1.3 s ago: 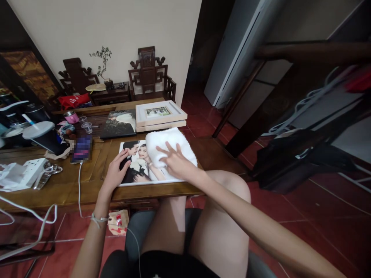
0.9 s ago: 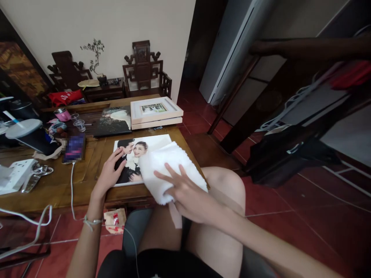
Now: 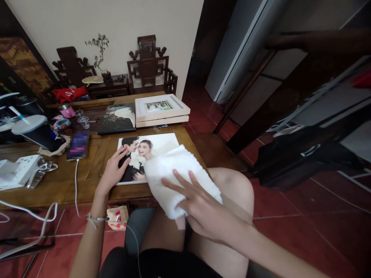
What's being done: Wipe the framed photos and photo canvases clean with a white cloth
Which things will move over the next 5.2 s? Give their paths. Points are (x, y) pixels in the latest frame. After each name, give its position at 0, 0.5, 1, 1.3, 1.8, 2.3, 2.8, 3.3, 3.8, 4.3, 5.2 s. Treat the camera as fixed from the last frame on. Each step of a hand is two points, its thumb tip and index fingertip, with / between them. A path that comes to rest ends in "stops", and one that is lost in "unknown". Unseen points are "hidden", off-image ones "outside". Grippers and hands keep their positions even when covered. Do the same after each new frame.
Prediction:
white cloth: (180, 180) (172, 142) (173, 172) (165, 139) (159, 170) (159, 143) (174, 158) (158, 167) (174, 147) (172, 173) (177, 174)
right hand: (191, 208)/(174, 211) (175, 151)/(163, 149) (180, 198)/(163, 199) (163, 150)/(150, 147) (161, 193)/(151, 195) (151, 155)/(144, 151) (178, 179)/(162, 179) (151, 190)/(143, 189) (164, 161)/(156, 156) (180, 199)/(164, 203) (178, 204)/(168, 204)

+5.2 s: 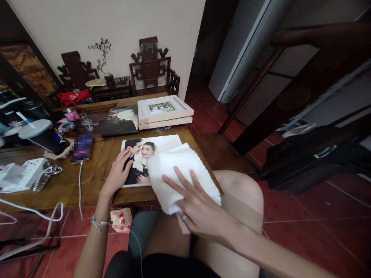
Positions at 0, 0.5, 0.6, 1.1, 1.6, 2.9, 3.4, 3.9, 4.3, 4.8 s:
white cloth: (181, 178) (169, 138) (171, 148) (178, 160) (174, 147) (174, 169) (163, 149) (153, 151) (155, 155) (177, 152)
right hand: (183, 209)/(172, 209) (163, 148)/(157, 146) (166, 158)/(159, 157) (180, 177)/(171, 179) (171, 156)/(164, 155) (173, 194)/(162, 194) (154, 166)/(148, 162) (146, 170)/(140, 167) (145, 176)/(139, 172) (164, 167)/(160, 165)

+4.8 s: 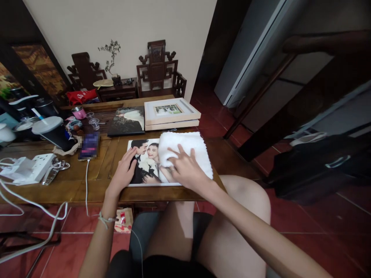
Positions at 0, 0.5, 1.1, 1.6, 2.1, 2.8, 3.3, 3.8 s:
white cloth: (184, 154) (160, 178) (149, 141) (178, 139) (187, 174) (186, 156) (181, 138) (182, 167)
left hand: (137, 159)/(139, 149) (128, 155)/(134, 146) (139, 162)/(140, 154) (139, 161)/(141, 153) (139, 161)/(142, 155) (143, 163)/(143, 153) stops
right hand: (171, 168)/(166, 165) (160, 209)/(151, 208) (143, 149)/(134, 149) (171, 147)/(163, 148) (191, 200)/(181, 204) (181, 174)/(174, 175) (173, 148)/(166, 146) (181, 193)/(171, 193)

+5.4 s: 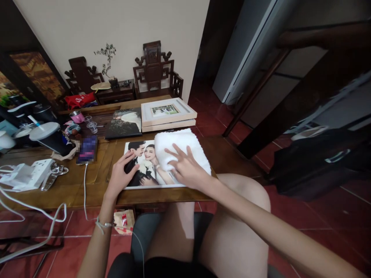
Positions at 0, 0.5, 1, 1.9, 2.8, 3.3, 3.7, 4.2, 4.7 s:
white cloth: (181, 153) (176, 145) (184, 185) (184, 181) (189, 188) (177, 138) (188, 181) (169, 142) (174, 190)
right hand: (174, 170)/(168, 169) (170, 158)/(163, 157) (185, 216)/(173, 216) (184, 205)/(173, 208) (191, 219)/(182, 220) (173, 146)/(166, 146) (189, 211)/(180, 212) (160, 153)/(153, 151) (171, 224)/(162, 219)

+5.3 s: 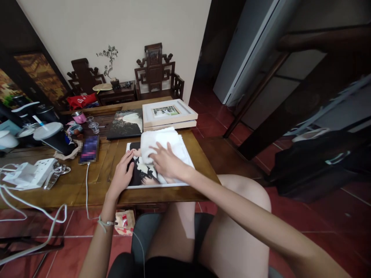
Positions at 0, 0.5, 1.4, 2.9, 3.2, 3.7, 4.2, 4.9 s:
white cloth: (162, 149) (168, 159) (170, 151) (180, 142) (184, 174) (176, 142) (182, 167) (187, 180)
right hand: (157, 164)/(150, 161) (163, 181)/(155, 178) (163, 161)/(156, 160) (172, 150)/(167, 148) (182, 200)/(174, 201) (169, 151)/(164, 150) (183, 191)/(177, 193) (190, 209)/(181, 211)

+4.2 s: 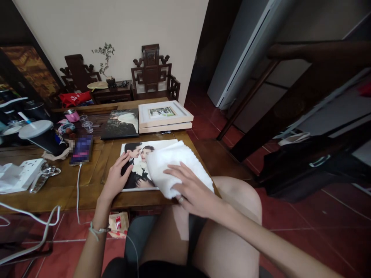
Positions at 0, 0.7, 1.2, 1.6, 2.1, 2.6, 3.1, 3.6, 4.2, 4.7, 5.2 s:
white cloth: (177, 169) (182, 183) (169, 143) (182, 185) (174, 141) (183, 188) (168, 154) (162, 161) (166, 186) (160, 148) (170, 178)
right hand: (178, 193)/(171, 195) (184, 212)/(176, 215) (164, 153)/(158, 153) (185, 212)/(177, 217) (170, 146)/(164, 148) (187, 218)/(176, 220) (158, 165)/(152, 162) (159, 179)/(151, 179) (162, 216)/(151, 214) (147, 160)/(142, 158) (175, 203)/(165, 205)

